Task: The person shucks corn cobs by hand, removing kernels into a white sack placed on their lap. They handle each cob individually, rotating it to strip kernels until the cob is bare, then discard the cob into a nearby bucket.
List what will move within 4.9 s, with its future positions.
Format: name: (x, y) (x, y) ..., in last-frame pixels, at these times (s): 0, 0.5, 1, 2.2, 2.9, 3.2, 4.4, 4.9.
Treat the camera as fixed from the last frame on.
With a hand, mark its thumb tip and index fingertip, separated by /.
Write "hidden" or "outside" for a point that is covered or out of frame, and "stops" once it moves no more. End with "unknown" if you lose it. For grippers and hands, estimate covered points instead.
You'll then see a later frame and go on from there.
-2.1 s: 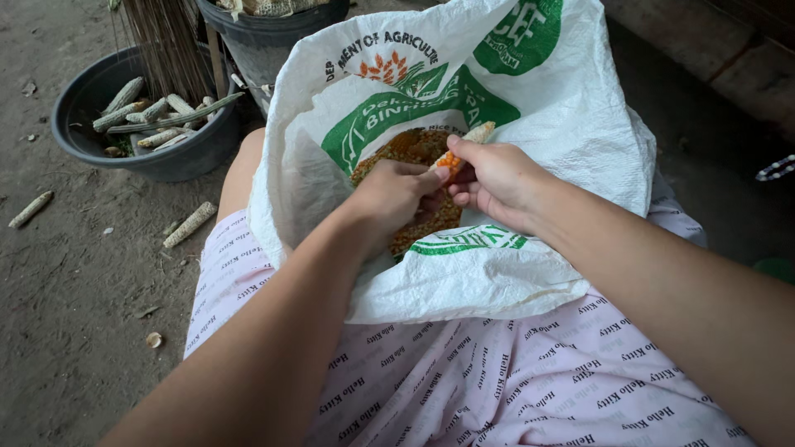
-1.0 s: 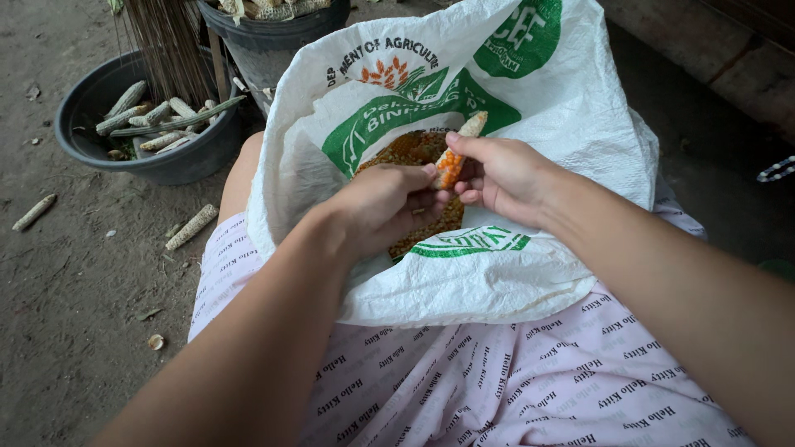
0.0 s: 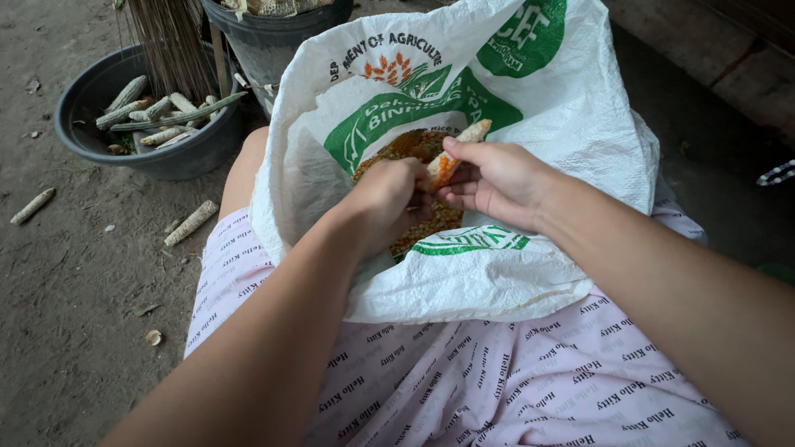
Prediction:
small thin corn cob: (455, 151) (458, 145) (453, 149) (465, 165) (467, 159) stops
left hand: (426, 160)/(435, 171) (437, 149)/(437, 180) (456, 154)/(448, 177) (450, 154)/(444, 180) (443, 156)/(442, 180) (440, 146)/(437, 201) (444, 162)/(445, 174) (477, 174)/(445, 185)
right hand: (450, 142)/(437, 160) (447, 139)/(441, 160) (456, 132)/(452, 161) (465, 145)/(468, 166) (467, 140)/(464, 165) (475, 136)/(468, 160) (466, 142)/(462, 175) (464, 141)/(462, 167)

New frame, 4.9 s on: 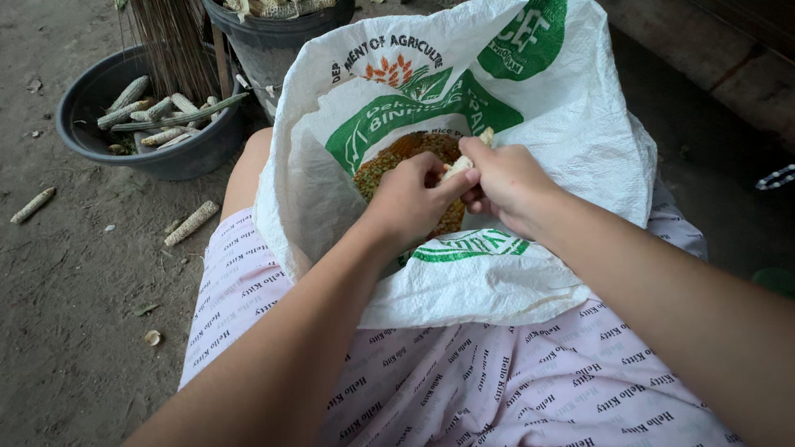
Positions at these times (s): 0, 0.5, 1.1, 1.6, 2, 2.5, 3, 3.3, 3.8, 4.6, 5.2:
small thin corn cob: (466, 160) (469, 159) (464, 161) (464, 158) (467, 165) (468, 172) (476, 151) (461, 190) (147, 90) stops
left hand: (476, 176)/(443, 187) (465, 173)/(446, 196) (469, 170)/(449, 191) (466, 170)/(441, 203) (444, 151)/(444, 194) (467, 201)/(445, 206) (412, 189)/(423, 160) (419, 183)/(427, 176) (393, 150)/(398, 153) (397, 229)/(404, 212) (408, 205)/(414, 194)
right hand: (464, 144)/(461, 170) (462, 147)/(463, 174) (457, 150)/(465, 171) (454, 151)/(465, 173) (461, 145)/(472, 166) (468, 149)/(476, 163) (482, 131)/(479, 160) (452, 171)/(465, 189) (397, 103)/(405, 131) (452, 225)/(419, 191) (469, 212)/(462, 184)

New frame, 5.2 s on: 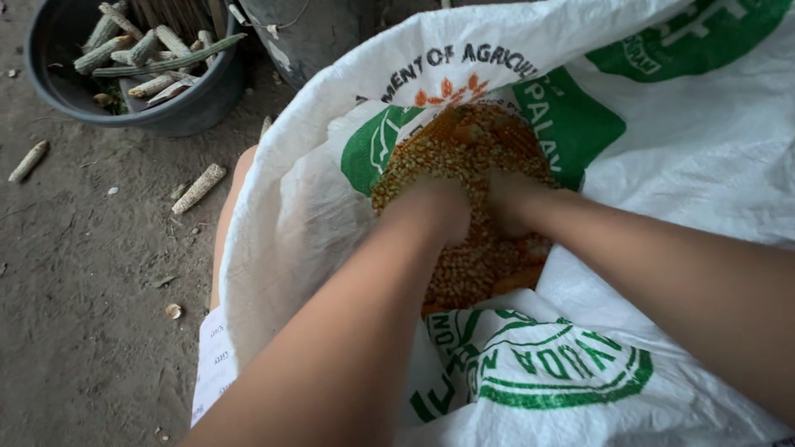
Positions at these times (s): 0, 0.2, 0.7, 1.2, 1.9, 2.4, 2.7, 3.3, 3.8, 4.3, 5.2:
large orange ear of corn: hidden (497, 214) (460, 188) (465, 186) (473, 182) (486, 185) (540, 159) (524, 206) (528, 210) (532, 215) (536, 187)
left hand: (442, 219)/(447, 204) (427, 226)/(428, 216) (441, 229)/(436, 210) (459, 214)/(450, 199) (458, 172)/(460, 145) (459, 140)/(466, 126) (453, 121)/(460, 109) (474, 124)/(479, 143) (460, 131)/(468, 146) (481, 134)/(476, 156) (429, 121)/(464, 161)
right hand: (504, 223)/(497, 189) (503, 238)/(507, 204) (461, 201)/(455, 176) (501, 217)/(501, 210) (488, 175)/(476, 153) (526, 104)/(464, 142) (488, 124)/(487, 136) (478, 201)/(476, 193) (472, 178)/(472, 207) (475, 178)/(461, 195) (520, 104)/(482, 140)

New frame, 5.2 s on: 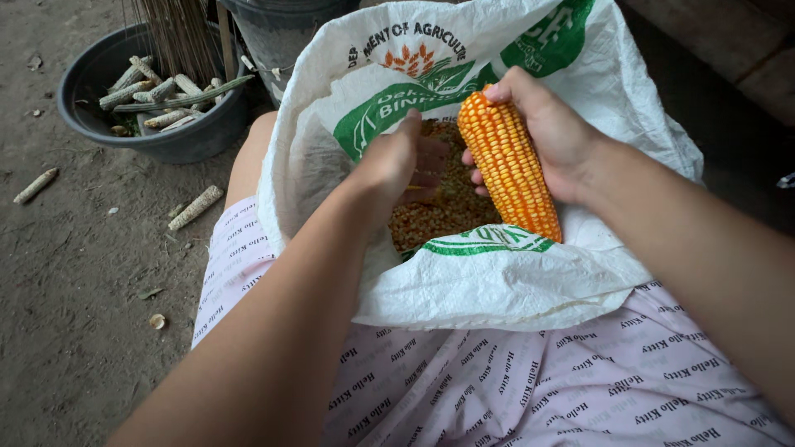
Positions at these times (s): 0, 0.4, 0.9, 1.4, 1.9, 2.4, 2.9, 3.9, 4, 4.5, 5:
large orange ear of corn: (509, 169) (505, 182) (509, 176) (506, 176) (498, 183) (504, 185) (509, 189) (500, 193) (496, 192) (498, 204) (493, 190)
left hand: (411, 112)/(446, 151) (417, 118)/(450, 161) (419, 118)/(451, 166) (421, 124)/(447, 163) (424, 130)/(450, 172) (423, 134)/(445, 176) (432, 135)/(445, 175) (427, 143)/(457, 169) (426, 143)/(456, 170) (428, 139)/(451, 168) (422, 132)/(453, 160)
right hand: (491, 90)/(460, 127) (475, 99)/(465, 150) (484, 93)/(467, 140) (501, 98)/(467, 143) (492, 102)/(459, 146) (508, 104)/(475, 149) (487, 106)/(470, 156) (477, 125)/(460, 165) (477, 119)/(458, 162) (457, 141)/(441, 167) (464, 139)/(446, 157)

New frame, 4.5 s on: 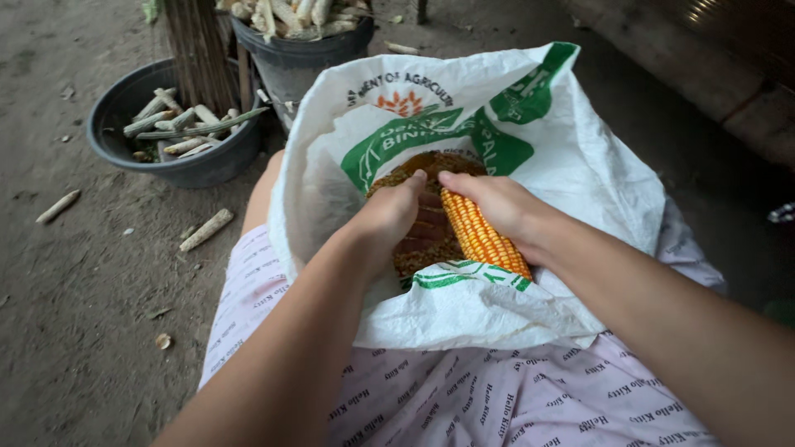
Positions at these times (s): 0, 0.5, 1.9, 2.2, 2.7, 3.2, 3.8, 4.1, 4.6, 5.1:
right hand: (445, 174)/(432, 196) (450, 172)/(435, 188) (440, 179)/(433, 196) (466, 153)/(434, 184) (459, 144)/(438, 184) (452, 148)/(444, 183) (453, 150)/(446, 178) (442, 180)/(434, 188) (435, 186)/(434, 197) (426, 192)/(425, 195)

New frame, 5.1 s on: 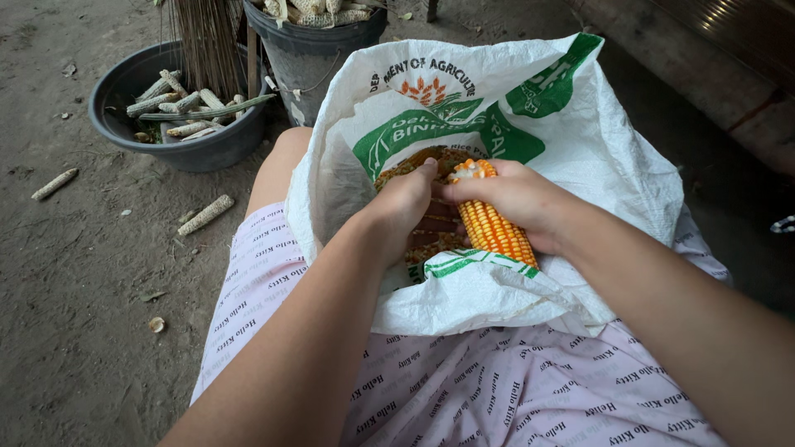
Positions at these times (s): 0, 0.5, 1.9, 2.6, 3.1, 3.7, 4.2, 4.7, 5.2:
large orange ear of corn: (492, 216) (488, 217) (487, 213) (483, 216) (499, 204) (483, 189) (470, 180) (462, 195) (459, 203)
left hand: (432, 163)/(461, 188) (430, 162)/(453, 185) (433, 162)/(459, 187) (432, 166)/(452, 190) (439, 156)/(466, 187) (466, 150)/(481, 173) (446, 133)/(472, 143) (452, 150)/(474, 163) (443, 156)/(472, 175)
right hand: (444, 184)/(441, 188) (447, 187)/(451, 185) (454, 170)/(442, 174) (456, 160)/(438, 185) (468, 155)/(463, 170) (467, 117)/(451, 136) (443, 120)/(438, 130) (472, 137)/(455, 148) (477, 132)/(453, 150)

